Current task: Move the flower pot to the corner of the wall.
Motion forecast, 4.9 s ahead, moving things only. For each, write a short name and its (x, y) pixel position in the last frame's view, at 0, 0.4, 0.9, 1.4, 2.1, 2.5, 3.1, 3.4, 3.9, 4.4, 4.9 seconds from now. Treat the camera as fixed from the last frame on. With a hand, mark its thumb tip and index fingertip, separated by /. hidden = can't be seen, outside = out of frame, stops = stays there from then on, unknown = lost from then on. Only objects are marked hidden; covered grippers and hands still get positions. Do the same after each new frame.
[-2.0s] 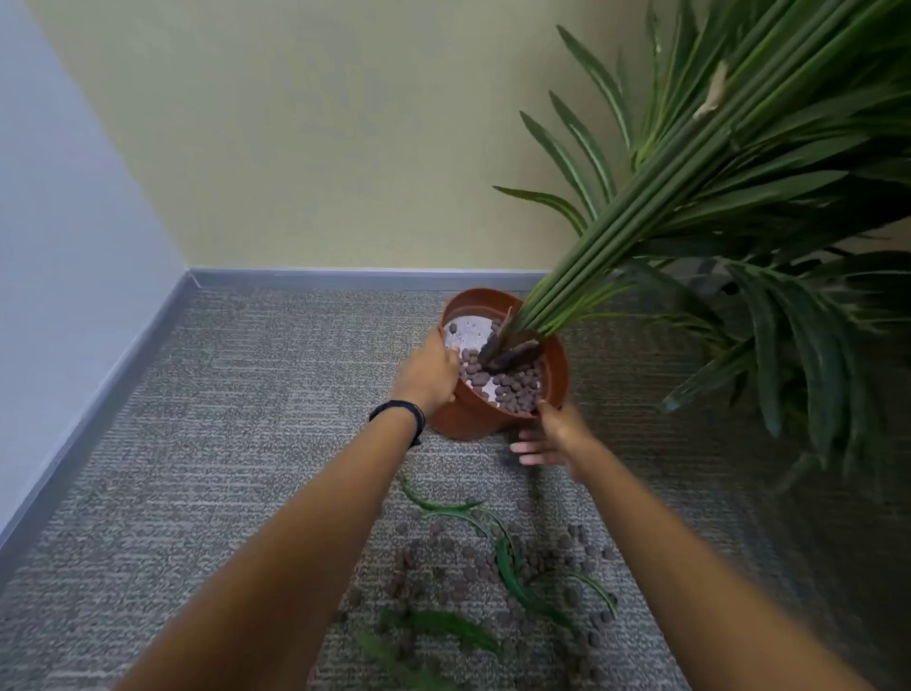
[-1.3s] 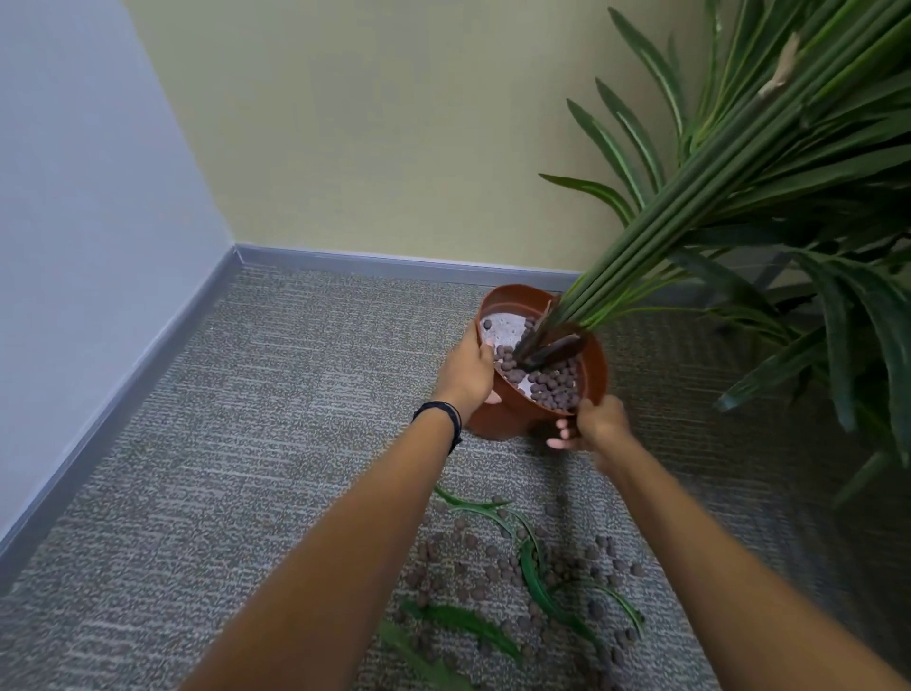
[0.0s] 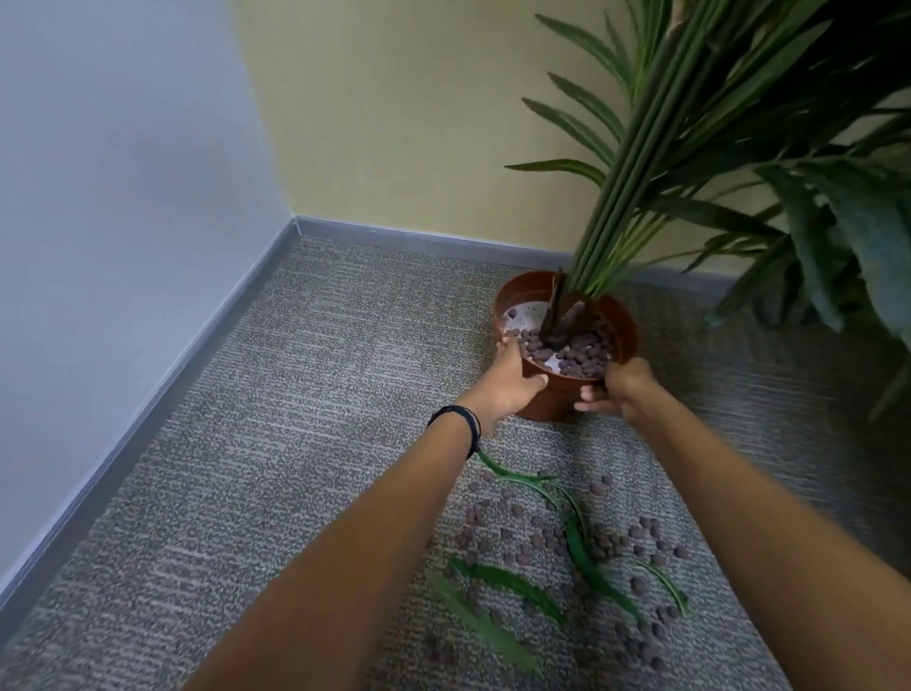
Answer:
potted palm in terracotta-colored pot: (564, 346) (557, 347) (556, 348) (558, 350) (553, 348) (551, 346) (550, 345) (552, 341) (550, 339) (437, 316) (392, 323)
left hand: (542, 378)/(515, 339) (526, 397)/(494, 343) (516, 395)/(501, 346) (518, 389)/(514, 343) (526, 341)/(521, 301) (518, 346)/(508, 306) (500, 351)/(485, 340) (522, 358)/(516, 355) (514, 356)/(506, 347) (407, 339)/(406, 328) (368, 343)/(369, 340)
right hand: (608, 369)/(595, 373) (598, 375)/(580, 373) (602, 374)/(583, 378) (614, 395)/(608, 385) (648, 378)/(647, 367) (629, 376)/(637, 367) (577, 365)/(586, 378) (563, 371)/(558, 376) (572, 385)/(574, 360) (462, 345)/(464, 330) (418, 335)/(429, 325)

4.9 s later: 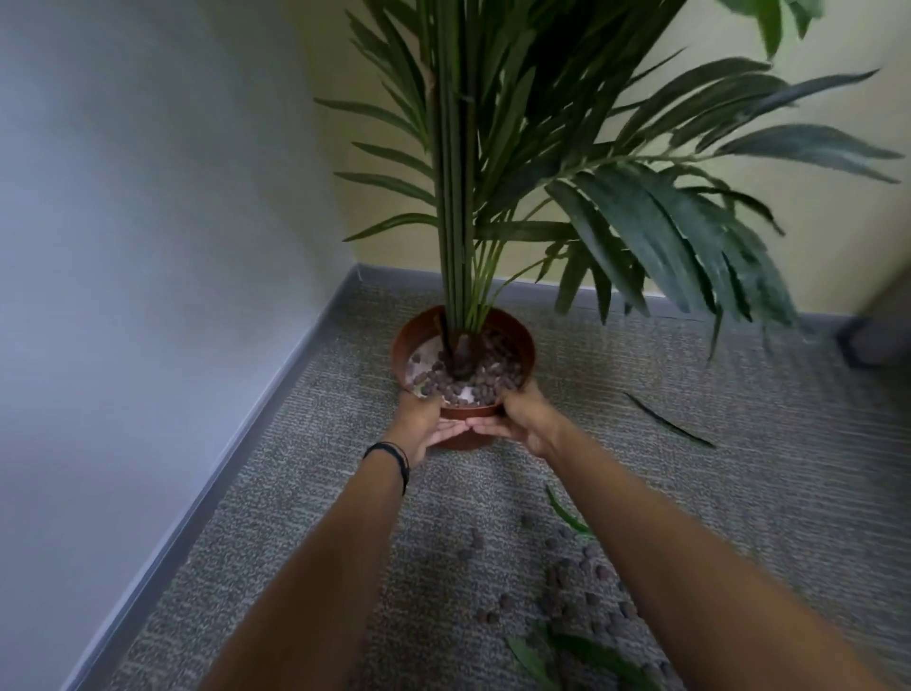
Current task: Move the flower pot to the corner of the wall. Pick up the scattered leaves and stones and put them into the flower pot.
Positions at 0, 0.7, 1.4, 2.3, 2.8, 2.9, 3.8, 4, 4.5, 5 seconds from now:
long dark green leaf: (687, 642) (687, 642) (653, 592) (635, 626) (470, 369) (451, 379) stops
narrow dark leaf: (669, 423) (669, 423) (669, 423) (669, 423) (669, 423) (669, 423) (669, 423) (669, 423) (661, 416) (636, 488)
left hand: (444, 396)/(442, 390) (464, 465)/(458, 437) (396, 576)/(407, 526) outside/(352, 592) (323, 665)/(354, 588) (350, 662)/(353, 586) (449, 510)/(432, 533) (439, 496)/(430, 490) (425, 558)/(416, 555) (480, 576)/(478, 534)
right hand: (494, 386)/(502, 376) (653, 502)/(628, 489) (677, 661)/(633, 594) (612, 582)/(610, 592) (515, 369)/(523, 319) (542, 393)/(528, 352) (698, 494)/(704, 467) (687, 469)/(684, 431) (681, 451)/(678, 434) (676, 506)/(660, 509)

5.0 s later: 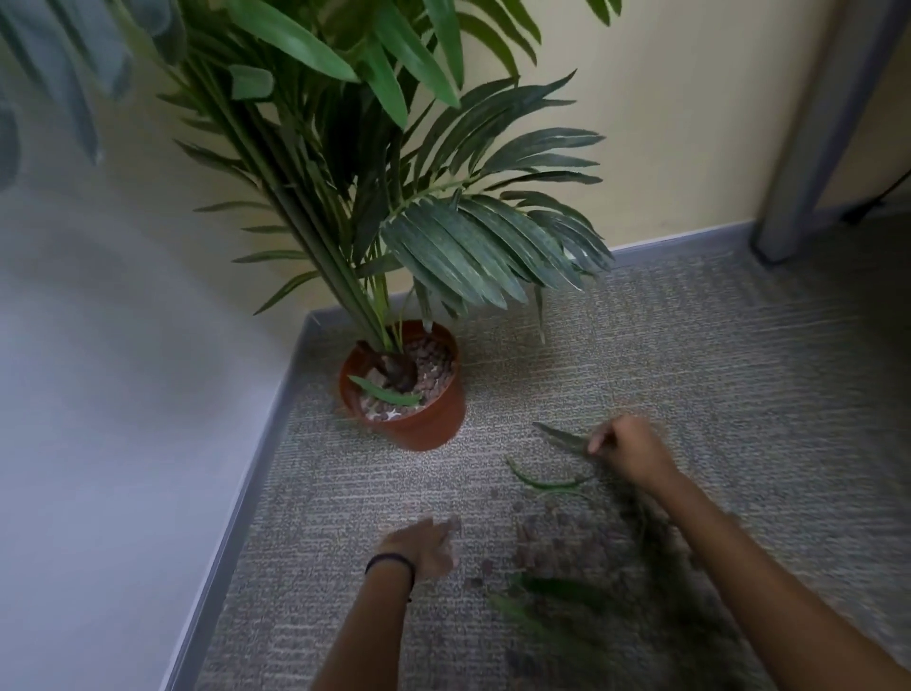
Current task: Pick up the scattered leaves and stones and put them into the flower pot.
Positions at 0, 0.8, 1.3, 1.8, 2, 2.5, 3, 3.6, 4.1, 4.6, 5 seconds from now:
narrow dark leaf: (565, 439) (398, 407) (398, 407) (398, 407) (398, 407) (398, 407) (398, 407) (398, 407) hidden hidden hidden
pair of broad green leaves: (557, 608) (557, 608) (557, 608) (569, 625) (565, 629) (535, 597) (375, 436) (339, 360) (368, 396) (373, 402) (373, 402)
handful of brown pebbles: hidden hidden hidden hidden (590, 560) (589, 578) (588, 582) (592, 587) (602, 556) (481, 428) (432, 379)
left hand: (456, 552)/(454, 517) (411, 592)/(408, 550) (513, 598)/(538, 550) (512, 602)/(547, 570) (505, 597)/(532, 579) (475, 583)/(480, 587) (407, 493)/(398, 487) (377, 390)/(368, 386) (400, 398)/(402, 394) (385, 521)/(390, 508) (417, 544)/(423, 533)
right hand: (606, 443)/(593, 450) (434, 390)/(419, 362) (593, 592)/(584, 539) (594, 600)/(567, 555) (595, 604)/(563, 566) (592, 610)/(569, 583) (589, 607)/(577, 589) (599, 610)/(580, 585) (606, 564)/(596, 569) (471, 436)/(472, 425) (426, 375)/(426, 356)

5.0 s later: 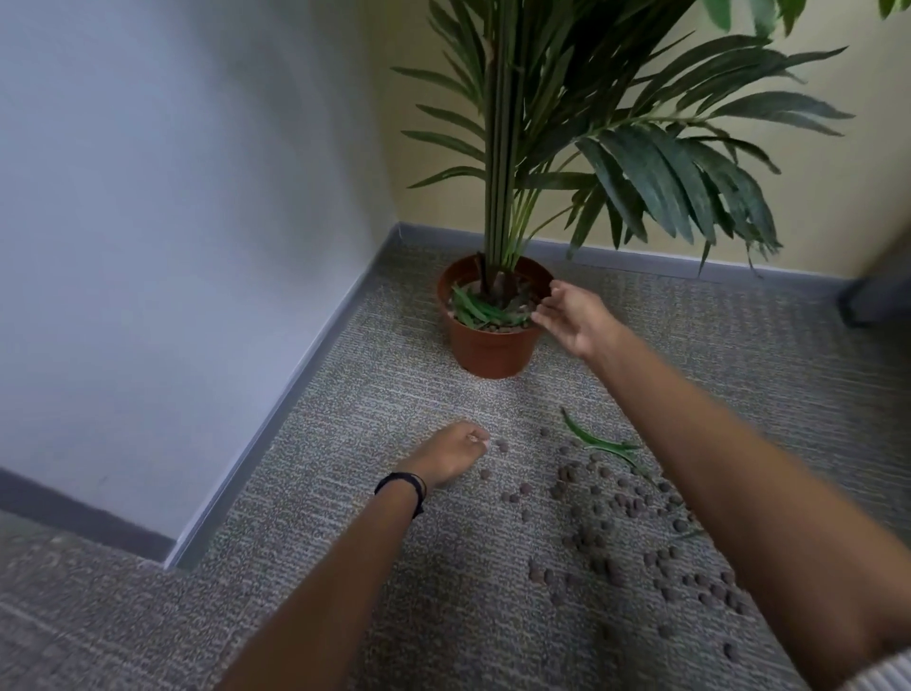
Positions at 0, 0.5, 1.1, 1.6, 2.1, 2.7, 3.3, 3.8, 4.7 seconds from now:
pair of slender curved green leaves: (758, 539) (758, 539) (734, 533) (722, 537) (720, 553) (644, 488) (619, 460) (602, 384) (507, 313)
handful of brown pebbles: hidden (578, 538) (581, 547) (569, 544) (566, 552) (551, 490) (489, 299) hidden hidden
left hand: (486, 441)/(487, 437) (532, 524)/(542, 501) (542, 553)/(590, 548) (535, 545)/(557, 542) (562, 569)/(564, 555) (554, 492)/(556, 499) (505, 279)/(499, 288) (435, 505)/(436, 480) (416, 513)/(435, 487)
right hand: (549, 296)/(545, 283) (627, 508)/(643, 468) (686, 540)/(665, 495) (692, 561)/(669, 524) (677, 554)/(660, 543) (609, 487)/(608, 475) (624, 431)/(623, 421) (617, 371)/(616, 361) (556, 341)/(554, 320)

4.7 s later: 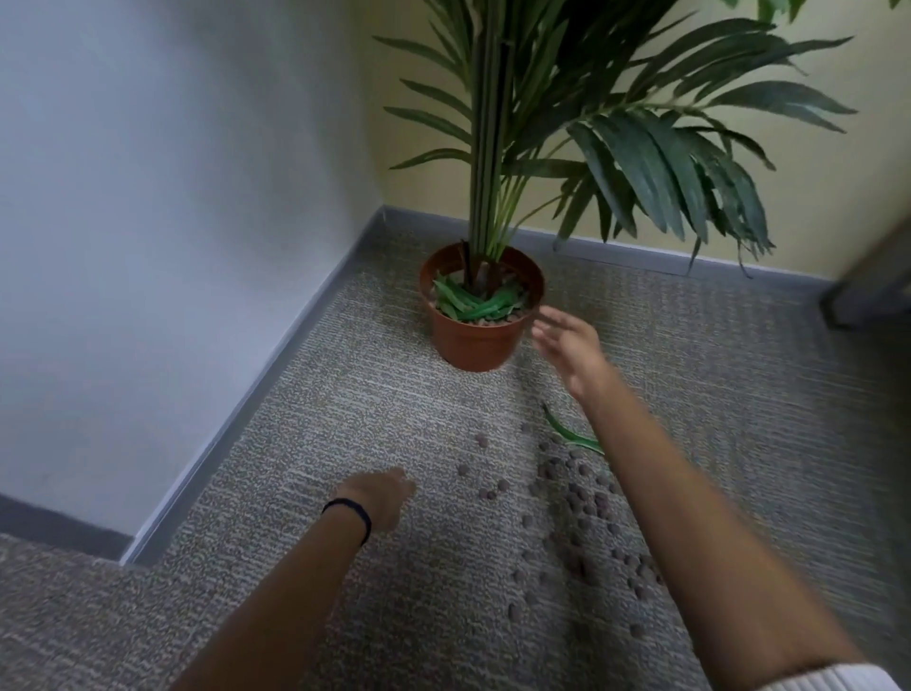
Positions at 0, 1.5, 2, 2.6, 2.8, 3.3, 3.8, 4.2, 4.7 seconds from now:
handful of brown pebbles: hidden (579, 515) (575, 525) (547, 502) (534, 486) (473, 388) (462, 290) hidden hidden
handful of brown pebbles: hidden (644, 576) (638, 576) (637, 565) (637, 560) (627, 520) (526, 281) hidden hidden
left hand: (390, 510)/(411, 482) (558, 525)/(579, 520) (551, 529)/(567, 534) (538, 509)/(551, 508) (537, 512)/(544, 501) (490, 389)/(485, 379) (464, 275)/(472, 279) (460, 322)/(457, 316) (435, 522)/(442, 491)
right hand: (539, 336)/(538, 314) (648, 607)/(622, 557) (642, 605)/(616, 558) (644, 587)/(619, 539) (643, 579)/(618, 536) (632, 517)/(625, 509) (529, 271)/(513, 267) (576, 335)/(573, 315) (509, 628)/(494, 607)

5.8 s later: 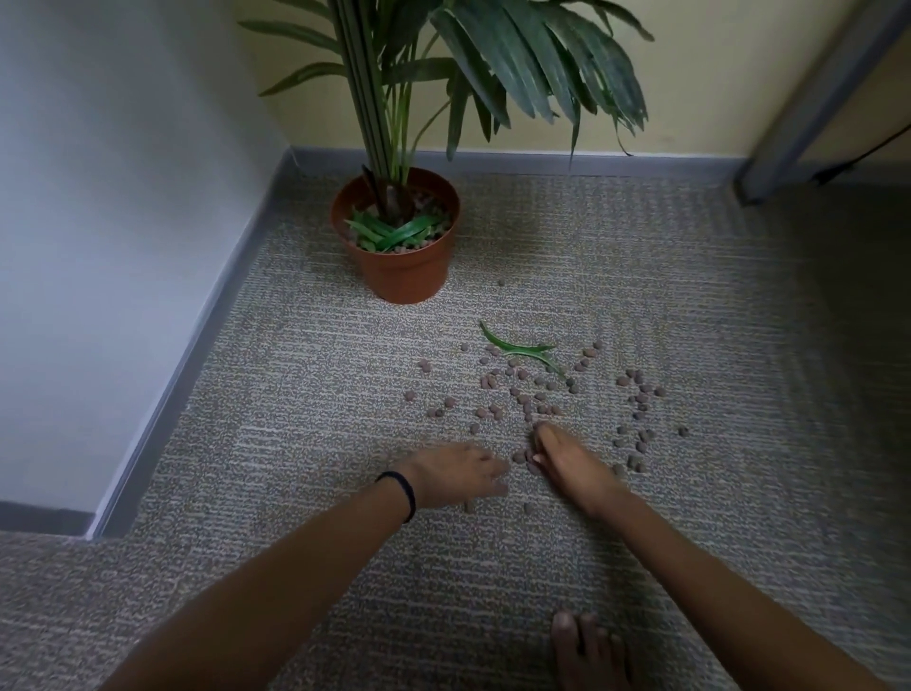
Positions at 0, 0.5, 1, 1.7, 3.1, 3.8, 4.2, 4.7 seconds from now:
small thin green leaf: (538, 359) (538, 359) (538, 359) (538, 359) (538, 359) (538, 359) (523, 361) (509, 367)
left hand: (466, 478)/(512, 477) (476, 476)/(501, 475) (472, 480)/(492, 480) (471, 468)/(473, 474) (388, 317)/(393, 330) (373, 450)/(385, 418) (366, 453)/(386, 420) (364, 449)/(387, 419)
right hand: (538, 456)/(533, 439) (549, 479)/(506, 446) (536, 472)/(513, 448) (528, 463)/(515, 460) (527, 336)/(513, 328) (543, 419)/(562, 367) (524, 415)/(518, 368) (538, 411)/(507, 382)

